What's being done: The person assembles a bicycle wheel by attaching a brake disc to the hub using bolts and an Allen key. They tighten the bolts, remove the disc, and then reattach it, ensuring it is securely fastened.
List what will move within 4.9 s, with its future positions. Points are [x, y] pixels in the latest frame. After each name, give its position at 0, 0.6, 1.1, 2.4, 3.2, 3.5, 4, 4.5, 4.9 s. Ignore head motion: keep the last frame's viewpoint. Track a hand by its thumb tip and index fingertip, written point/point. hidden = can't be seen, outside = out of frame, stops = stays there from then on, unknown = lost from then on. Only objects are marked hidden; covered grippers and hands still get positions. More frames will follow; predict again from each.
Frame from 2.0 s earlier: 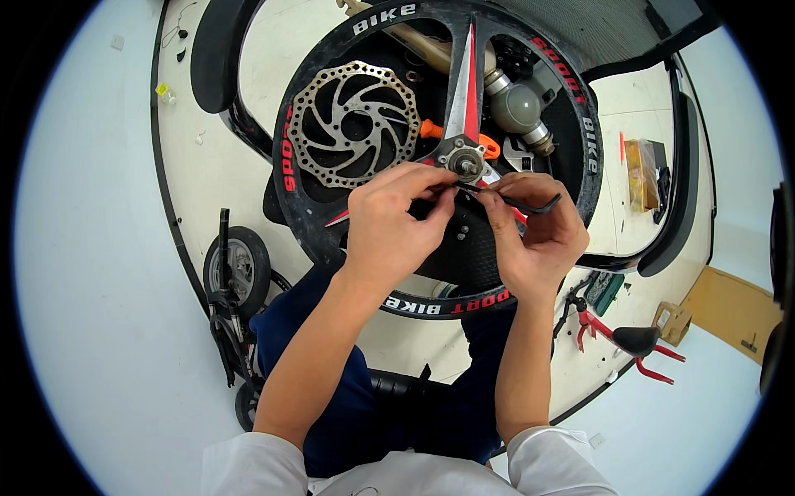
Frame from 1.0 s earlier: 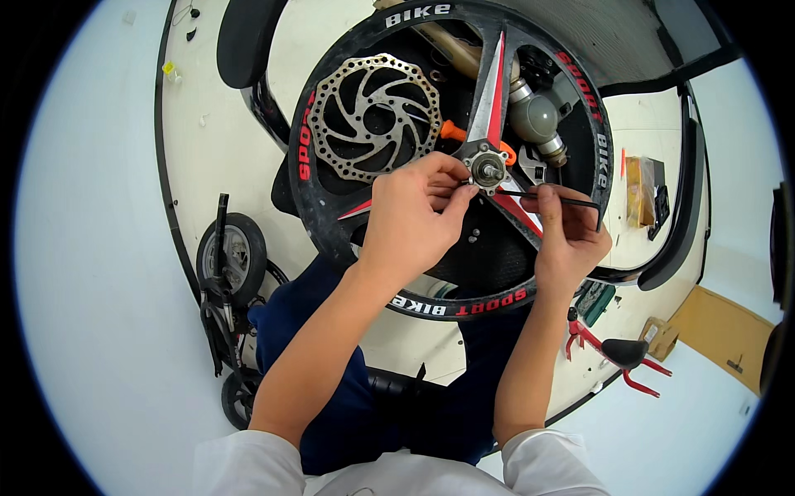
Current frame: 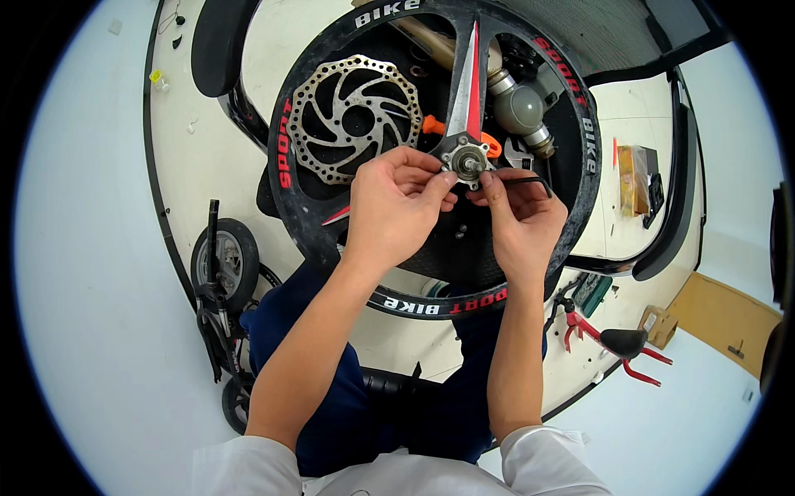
black three-spoke bicycle wheel: [463, 159] [464, 159] [469, 162] [507, 208] [507, 204] [505, 202] [475, 186] [462, 195] [457, 193]
black Allen key: [517, 181] [520, 175] [529, 179] [591, 263] [583, 245] [574, 247] [556, 229] [553, 211] [538, 211]
small silver bolt: [451, 175] [439, 151] [448, 157] [526, 272] [525, 268] [522, 266] [468, 212] [445, 203] [439, 216]
left hand: [452, 176]/[443, 171] [440, 155]/[435, 153] [445, 161]/[443, 156] [526, 283]/[515, 268] [518, 278]/[511, 262] [513, 280]/[509, 261] [470, 220]/[465, 207] [433, 205]/[441, 190] [427, 224]/[439, 206]
right hand: [484, 176]/[485, 177] [490, 172]/[490, 163] [491, 175]/[495, 163] [560, 247]/[563, 228] [554, 230]/[563, 217] [540, 229]/[551, 213] [550, 210]/[549, 199] [553, 194]/[546, 184] [534, 198]/[529, 186]

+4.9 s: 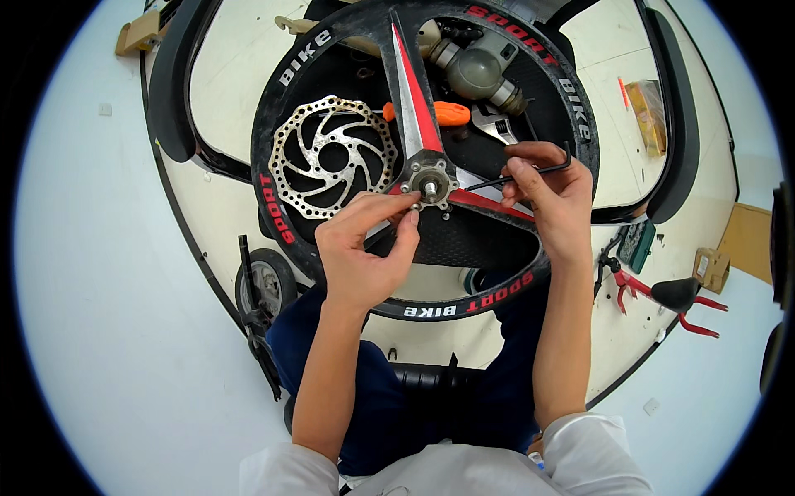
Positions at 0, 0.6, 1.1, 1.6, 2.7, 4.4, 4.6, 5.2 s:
black Allen key: [522, 176] [520, 177] [514, 182] [513, 183] [481, 249] [412, 261] [393, 277] [478, 241]
small silver bolt: [416, 207] [425, 214] [421, 211] [424, 209] [428, 212] [433, 212] stops
left hand: [408, 218]/[413, 198] [419, 220]/[421, 207] [414, 213]/[417, 201] [418, 212]/[419, 202] [425, 219]/[428, 202] [417, 228]/[425, 204] [425, 233]/[429, 204] [421, 226]/[424, 200]
right hand: [512, 164]/[506, 152] [509, 165]/[504, 154] [503, 173]/[496, 159] [501, 174]/[497, 159] [447, 236]/[437, 219] [435, 249]/[423, 234] [434, 265]/[409, 244] [435, 231]/[443, 215]

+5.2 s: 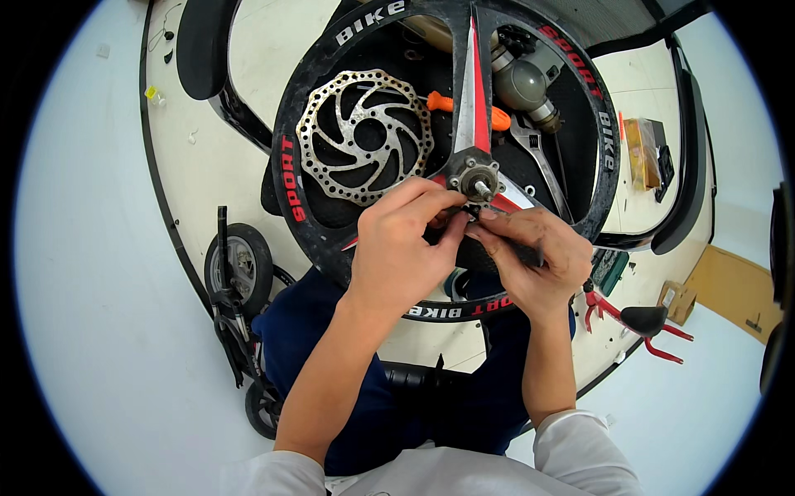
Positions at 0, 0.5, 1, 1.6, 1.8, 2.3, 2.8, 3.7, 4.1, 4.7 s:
black Allen key: [518, 247] [520, 266] [515, 226] [513, 247] [505, 251] [507, 274] [484, 237] [511, 238] [515, 232] [567, 208]
left hand: [452, 223]/[463, 197] [455, 227]/[472, 202] [454, 221]/[466, 201] [451, 227]/[472, 200] [447, 228]/[474, 203] [454, 237]/[480, 211] [462, 233]/[477, 210] [482, 240]/[492, 214] [487, 239]/[494, 212] [477, 228]/[472, 218]
right hand: [474, 231]/[489, 217] [477, 240]/[480, 215] [480, 227]/[482, 210] [483, 229]/[485, 210] [486, 237]/[485, 218] [482, 256]/[474, 236] [520, 293]/[486, 247] [520, 252]/[535, 253] [531, 241]/[535, 244] [619, 209]/[604, 199]

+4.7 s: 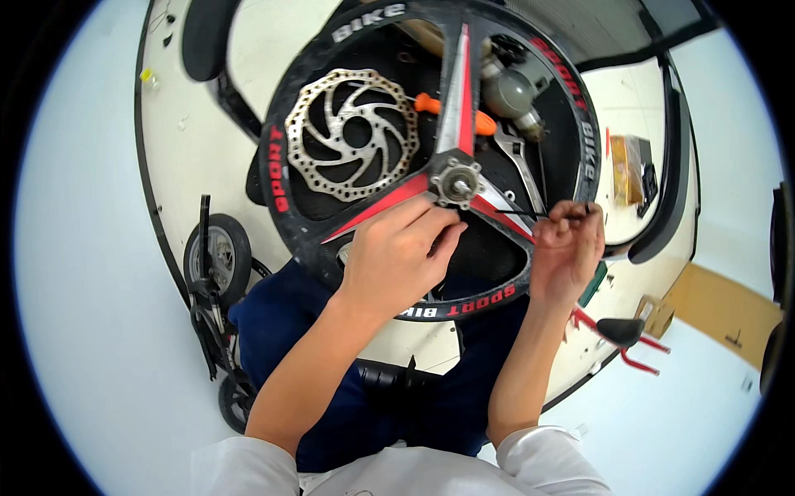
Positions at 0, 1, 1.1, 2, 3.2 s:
black Allen key: [544, 215] [530, 217] [526, 217] [521, 226] [515, 236]
left hand: [453, 229]/[448, 219] [447, 220]/[446, 218] [448, 220]/[447, 220] [457, 212]/[463, 227] [458, 224]/[454, 215]
right hand: [596, 217]/[582, 207] [574, 211]/[559, 209] [572, 211]/[557, 209] [574, 238]/[552, 222] [549, 249]/[541, 232]

